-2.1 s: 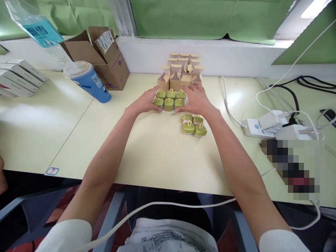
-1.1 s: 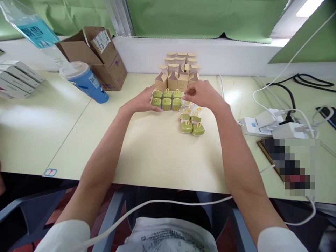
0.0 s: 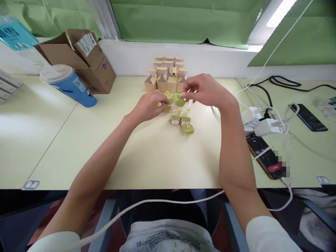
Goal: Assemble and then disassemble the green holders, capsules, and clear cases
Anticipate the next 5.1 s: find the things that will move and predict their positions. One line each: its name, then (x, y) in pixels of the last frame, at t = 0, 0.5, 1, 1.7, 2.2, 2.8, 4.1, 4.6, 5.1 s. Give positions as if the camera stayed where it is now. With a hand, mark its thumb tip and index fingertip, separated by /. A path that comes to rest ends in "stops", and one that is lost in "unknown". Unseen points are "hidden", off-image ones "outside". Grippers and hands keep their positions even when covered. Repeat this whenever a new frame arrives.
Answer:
green holder with capsule: (178, 101) (180, 104) (179, 107) (178, 107) (178, 105) (176, 108) (171, 87) (164, 82) (164, 77)
clear case with yellow sticker: (177, 112) (177, 112) (177, 112) (177, 112) (177, 112) (177, 112) (165, 93) (158, 86) (158, 82)
left hand: (166, 105)/(168, 108) (167, 105)/(167, 108) (167, 105)/(166, 108) (164, 105)/(165, 108) (164, 105)/(166, 102) (164, 106)/(166, 105) (176, 100)/(171, 91) (172, 91)/(168, 73) (174, 78)/(168, 70)
right hand: (177, 97)/(179, 99) (180, 99)/(180, 101) (178, 101)/(177, 103) (178, 102)/(176, 102) (181, 101)/(179, 103) (178, 103)/(179, 105) (168, 84)/(172, 83) (164, 78)/(171, 78) (158, 69)/(167, 71)

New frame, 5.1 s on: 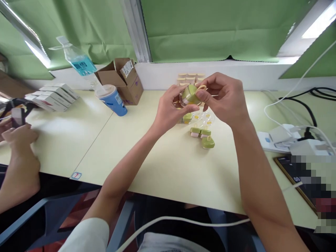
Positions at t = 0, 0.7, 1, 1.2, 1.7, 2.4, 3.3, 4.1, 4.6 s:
green holder with capsule: (191, 95) (204, 92) (197, 103) (195, 108) stops
green holder with capsule: (195, 132) (195, 132) (195, 132) (195, 132) (195, 132) (199, 124) (225, 81) (201, 92) (195, 95)
clear case with yellow sticker: (185, 99) (203, 97) (197, 108) (195, 112) stops
clear case with yellow sticker: (196, 118) (196, 118) (196, 118) (196, 118) (196, 118) (192, 118) (196, 108) (185, 101) (185, 99)
left hand: (201, 97)/(194, 88) (186, 113)/(188, 101) (183, 121)/(186, 108) (183, 120)/(186, 110) (185, 117)/(187, 107) (189, 115)/(191, 115) (196, 106)/(193, 98) (195, 107)/(188, 95) (192, 104)/(188, 94)
right hand: (189, 91)/(193, 90) (201, 99)/(204, 89) (198, 108)/(195, 101) (197, 111)/(193, 105) (201, 107)/(198, 110) (202, 126)/(200, 124) (226, 73)/(218, 74) (195, 101)/(195, 86) (190, 103)/(189, 89)

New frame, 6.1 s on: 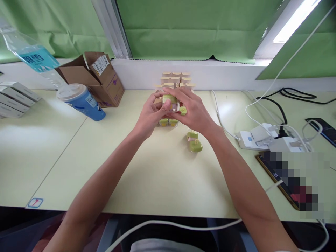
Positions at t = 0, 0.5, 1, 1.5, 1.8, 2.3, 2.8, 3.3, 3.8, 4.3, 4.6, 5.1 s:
green holder with capsule: (170, 101) (172, 103) (184, 107) (184, 118) stops
green holder with capsule: (193, 136) (193, 136) (193, 136) (193, 136) (193, 136) (193, 135) (194, 134) (194, 132) (196, 115) (196, 119) (197, 118) (178, 101)
clear case with yellow sticker: (171, 106) (173, 108) (180, 112) (183, 122) stops
clear case with yellow sticker: (194, 125) (194, 125) (194, 125) (194, 125) (194, 125) (194, 125) (194, 125) (194, 125) (194, 125) (194, 125) (193, 122) (172, 107)
left hand: (174, 100)/(169, 95) (179, 105)/(171, 99) (177, 109)/(171, 102) (156, 128)/(156, 113) (156, 127)/(155, 111) (156, 126)/(154, 110) (161, 126)/(156, 108) (163, 118)/(155, 106) (162, 116)/(156, 110) (160, 114)/(154, 106) (159, 108)/(158, 99) (181, 117)/(176, 99)
right hand: (165, 110)/(159, 90) (166, 111)/(165, 99) (182, 116)/(178, 99) (187, 120)/(179, 115) (186, 121)/(179, 113) (186, 135)/(180, 134) unknown

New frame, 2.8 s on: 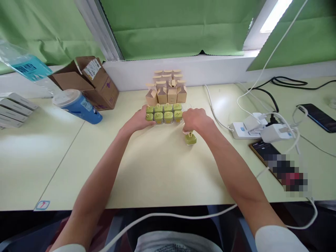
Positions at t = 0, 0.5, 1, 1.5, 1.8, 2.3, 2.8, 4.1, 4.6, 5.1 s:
green holder with capsule: (186, 128) (187, 127) (188, 111) (189, 114) (190, 113) (165, 98) (154, 88) hidden (186, 104) (186, 108)
clear case with yellow sticker: (188, 120) (188, 120) (188, 120) (188, 120) (188, 118) (164, 104) (151, 95) hidden (186, 108) (186, 113)
left hand: (156, 124)/(150, 107) (157, 116)/(150, 105) (156, 115)/(150, 109) (155, 113)/(148, 105) (152, 106)/(151, 98) (171, 113)/(166, 96) (161, 104)/(158, 93) (155, 104)/(153, 98) (156, 127)/(149, 104) (153, 125)/(152, 114)

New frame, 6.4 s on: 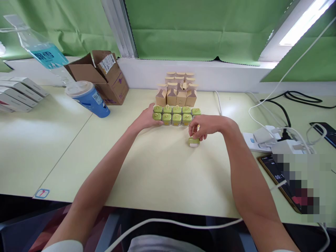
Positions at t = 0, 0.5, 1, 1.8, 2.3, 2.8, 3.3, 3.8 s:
green holder with capsule: (194, 141) (202, 113) (200, 116) (197, 120) (195, 112) (177, 93) (178, 95) (205, 115)
clear case with yellow sticker: (195, 118) (195, 118) (195, 118) (195, 118) (185, 119) (173, 104) (175, 104) (202, 120)
left hand: (163, 124)/(158, 106) (164, 125)/(157, 105) (164, 125)/(159, 106) (163, 108)/(152, 98) (179, 122)/(187, 100) (184, 113)/(175, 96) (183, 109)/(175, 94) (148, 99)/(147, 100)
right hand: (193, 141)/(192, 137) (206, 110)/(204, 113) (205, 114)/(199, 116) (202, 123)/(199, 120) (187, 119)/(194, 109) (172, 122)/(175, 90) (168, 110)/(172, 92) (203, 124)/(199, 102)

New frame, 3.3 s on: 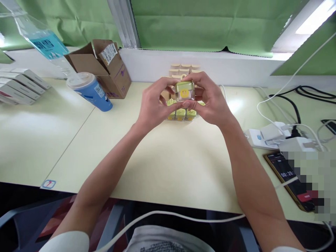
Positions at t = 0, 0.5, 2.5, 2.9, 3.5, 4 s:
green holder with capsule: (185, 86) (211, 109) (201, 114) stops
clear case with yellow sticker: (185, 94) (208, 115) (200, 120) stops
left hand: (191, 102)/(182, 85) (152, 92)/(150, 93) (161, 96)/(160, 96) unknown
right hand: (175, 103)/(179, 83) (208, 118)/(205, 95) (213, 93)/(202, 100) (213, 95)/(206, 98) (210, 114)/(214, 110) (210, 118)/(210, 112)

